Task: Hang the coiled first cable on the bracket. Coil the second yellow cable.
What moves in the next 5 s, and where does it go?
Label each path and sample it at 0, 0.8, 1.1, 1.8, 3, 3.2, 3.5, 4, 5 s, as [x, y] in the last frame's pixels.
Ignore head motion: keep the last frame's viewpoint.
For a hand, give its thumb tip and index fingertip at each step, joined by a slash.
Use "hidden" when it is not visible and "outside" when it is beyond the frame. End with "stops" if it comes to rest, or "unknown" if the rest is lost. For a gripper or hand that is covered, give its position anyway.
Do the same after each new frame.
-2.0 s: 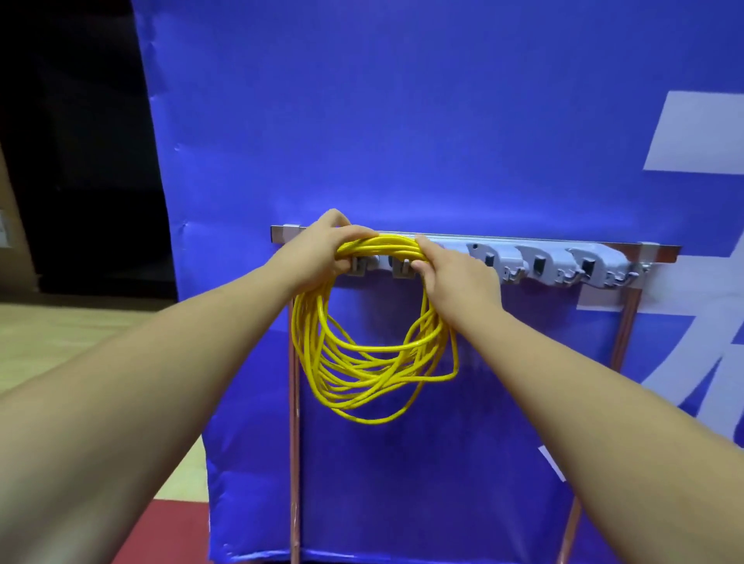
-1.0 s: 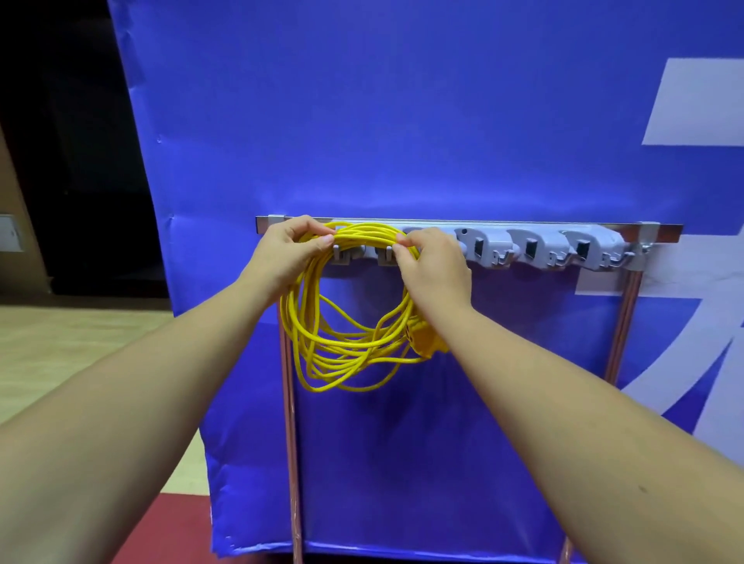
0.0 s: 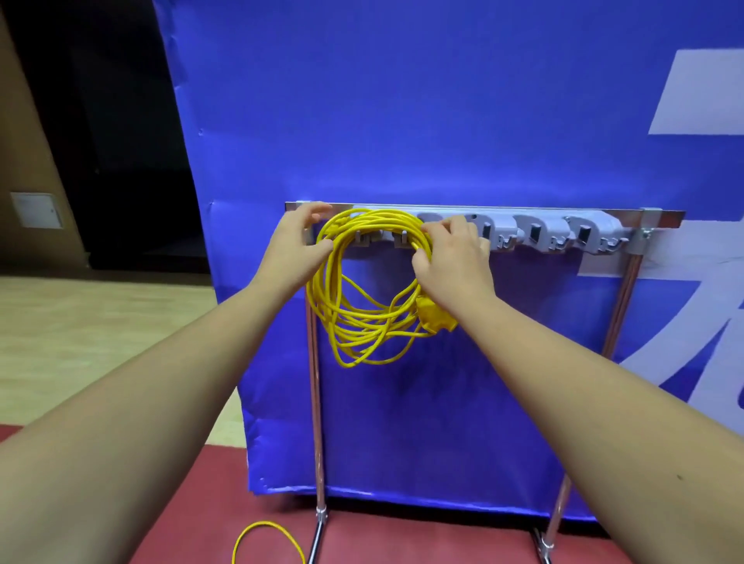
coiled yellow extension cable: [372, 309] hidden hidden hidden outside stops
long yellow cable with plug: [267, 524] [267, 524] [267, 524] outside outside outside outside outside outside
left hand: [332, 245]/[334, 214] outside outside outside outside outside outside outside outside
right hand: [422, 250]/[423, 233] outside outside outside outside outside outside outside outside

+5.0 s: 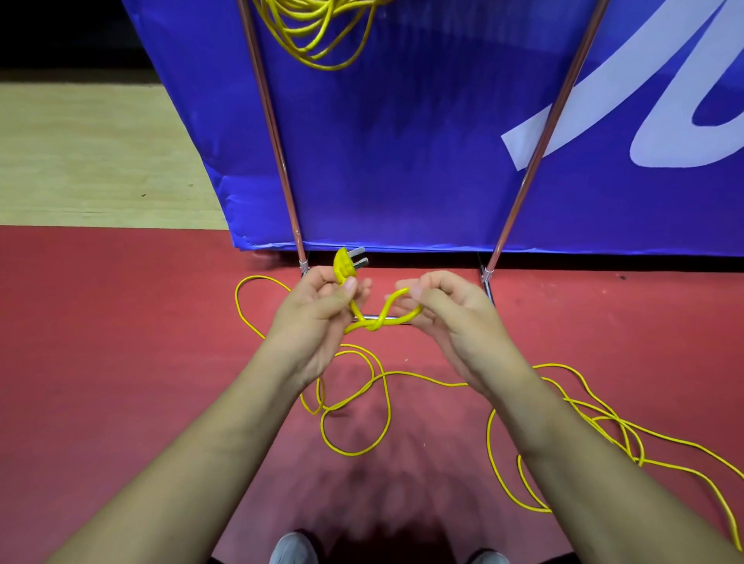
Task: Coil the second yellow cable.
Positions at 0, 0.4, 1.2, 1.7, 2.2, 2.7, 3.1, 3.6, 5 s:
long yellow cable with plug: [377, 322] [412, 339] [399, 321] [390, 282] [384, 320] [371, 283] [374, 296] [369, 280] [356, 309]
left hand: [359, 283]/[352, 278] [372, 339]/[394, 325] [405, 353]/[403, 334] [349, 289]/[353, 292] [385, 330]/[394, 348] [287, 299]/[319, 272] [269, 278]/[285, 292] [295, 303]/[308, 269] [304, 330]/[306, 352]
right hand: [404, 296]/[414, 292] [436, 284]/[431, 287] [429, 284]/[423, 293] [424, 290]/[413, 299] [409, 304]/[399, 301] [443, 331]/[446, 342] [464, 338]/[465, 349] [451, 320]/[451, 323] [417, 323]/[408, 319]

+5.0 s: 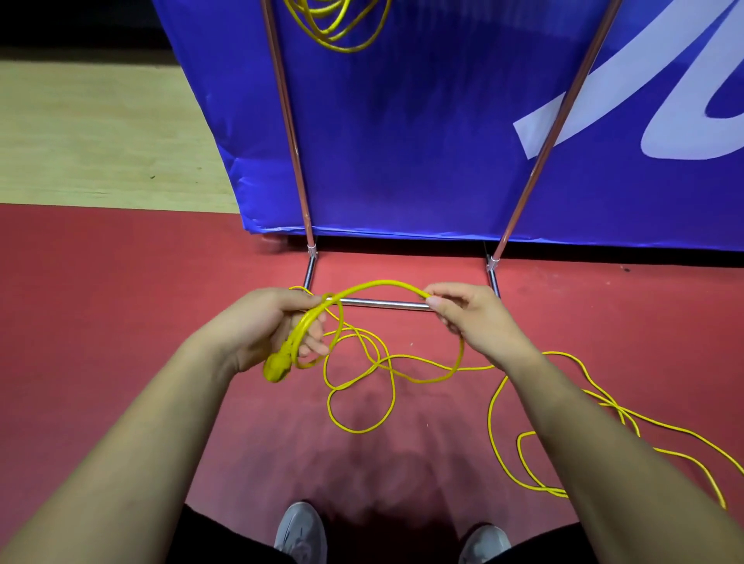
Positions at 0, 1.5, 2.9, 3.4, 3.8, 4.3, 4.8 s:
long yellow cable with plug: [372, 285] [344, 336] [371, 322] [361, 335] [364, 335] [330, 337] [360, 348]
left hand: [323, 302]/[326, 322] [346, 332]/[348, 350] [296, 268]/[309, 297] [312, 267]/[322, 310] [287, 247]/[296, 273] [278, 246]/[285, 268] [354, 297]/[353, 319]
right hand: [430, 301]/[422, 296] [366, 325]/[361, 321] [441, 299]/[433, 294] [419, 284]/[408, 284] [429, 333]/[432, 339] [428, 312]/[423, 314] [378, 308]/[381, 308]

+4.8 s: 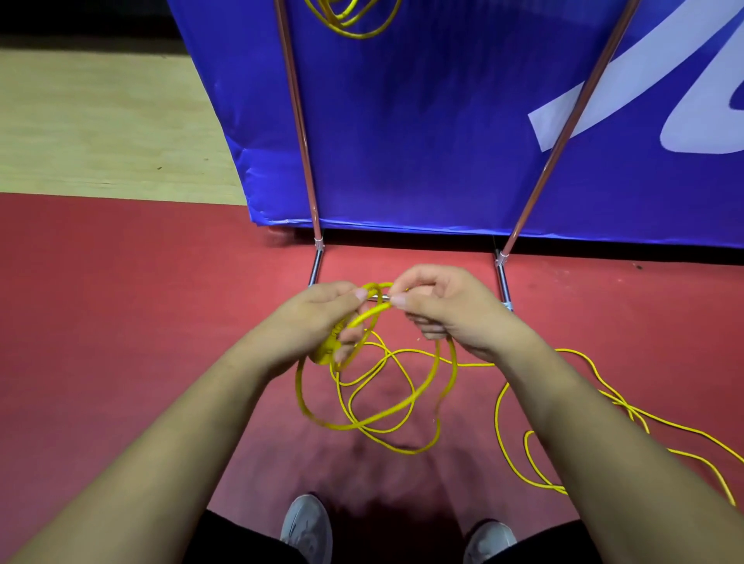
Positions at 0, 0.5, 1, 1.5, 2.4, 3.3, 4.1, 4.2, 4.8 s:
long yellow cable with plug: [372, 343] [359, 342] [354, 335] [357, 332] [362, 335] [375, 355] [318, 301] [327, 304] [362, 338]
left hand: [367, 291]/[365, 313] [369, 302]/[373, 324] [365, 300]/[358, 331] [344, 282]/[341, 309] [367, 328]/[360, 340] [336, 292]/[327, 300] [300, 254]/[300, 269] [323, 274]/[320, 291] [354, 298]/[353, 311]
right hand: [392, 302]/[394, 303] [385, 314]/[382, 318] [383, 319]/[382, 329] [408, 311]/[400, 310] [393, 321]/[386, 320] [429, 304]/[417, 286] [434, 317]/[436, 323] [425, 351]/[426, 360] [436, 318]/[431, 326]

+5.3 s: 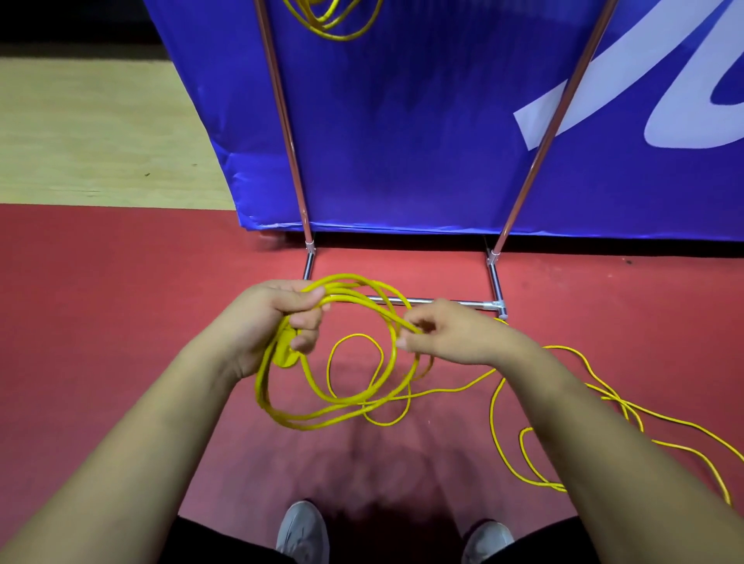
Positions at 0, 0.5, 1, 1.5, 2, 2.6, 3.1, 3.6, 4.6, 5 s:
long yellow cable with plug: [349, 347] [334, 346] [335, 333] [356, 340] [351, 353] [343, 364] [341, 334] [335, 342] [365, 359] [328, 341]
left hand: [328, 298]/[327, 310] [290, 318]/[298, 329] [342, 316]/[347, 321] [342, 306]/[350, 318] [338, 301]/[338, 312] [346, 314]/[358, 338] [307, 258]/[313, 280] [321, 294]/[339, 289] [337, 299]/[354, 306] [344, 309]/[349, 313]
right hand: [397, 340]/[418, 345] [416, 320]/[404, 319] [383, 335]/[389, 342] [408, 310]/[415, 318] [404, 324]/[424, 327] [385, 306]/[391, 319] [441, 330]/[454, 337] [453, 306]/[462, 327] [403, 297]/[407, 303] [399, 300]/[396, 309]

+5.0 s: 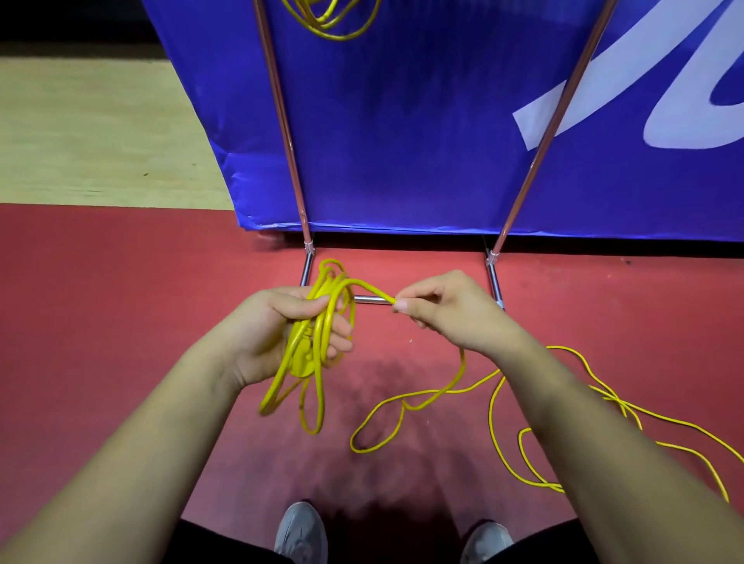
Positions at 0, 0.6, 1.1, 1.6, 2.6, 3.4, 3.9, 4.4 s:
long yellow cable with plug: [325, 343] [338, 347] [321, 349] [329, 349] [318, 356] [327, 325] [297, 351] [346, 354]
left hand: [341, 310]/[347, 314] [318, 301]/[330, 310] [316, 312]/[335, 319] [315, 316]/[326, 325] [341, 308]/[348, 337] [279, 258]/[281, 275] [328, 306]/[326, 310] [322, 282]/[321, 298]
right hand: [397, 301]/[394, 311] [406, 326]/[417, 333] [395, 314]/[389, 316] [413, 323]/[419, 330] [372, 317]/[363, 320] [449, 358]/[461, 360] [390, 394]/[391, 395] [411, 320]/[415, 330]

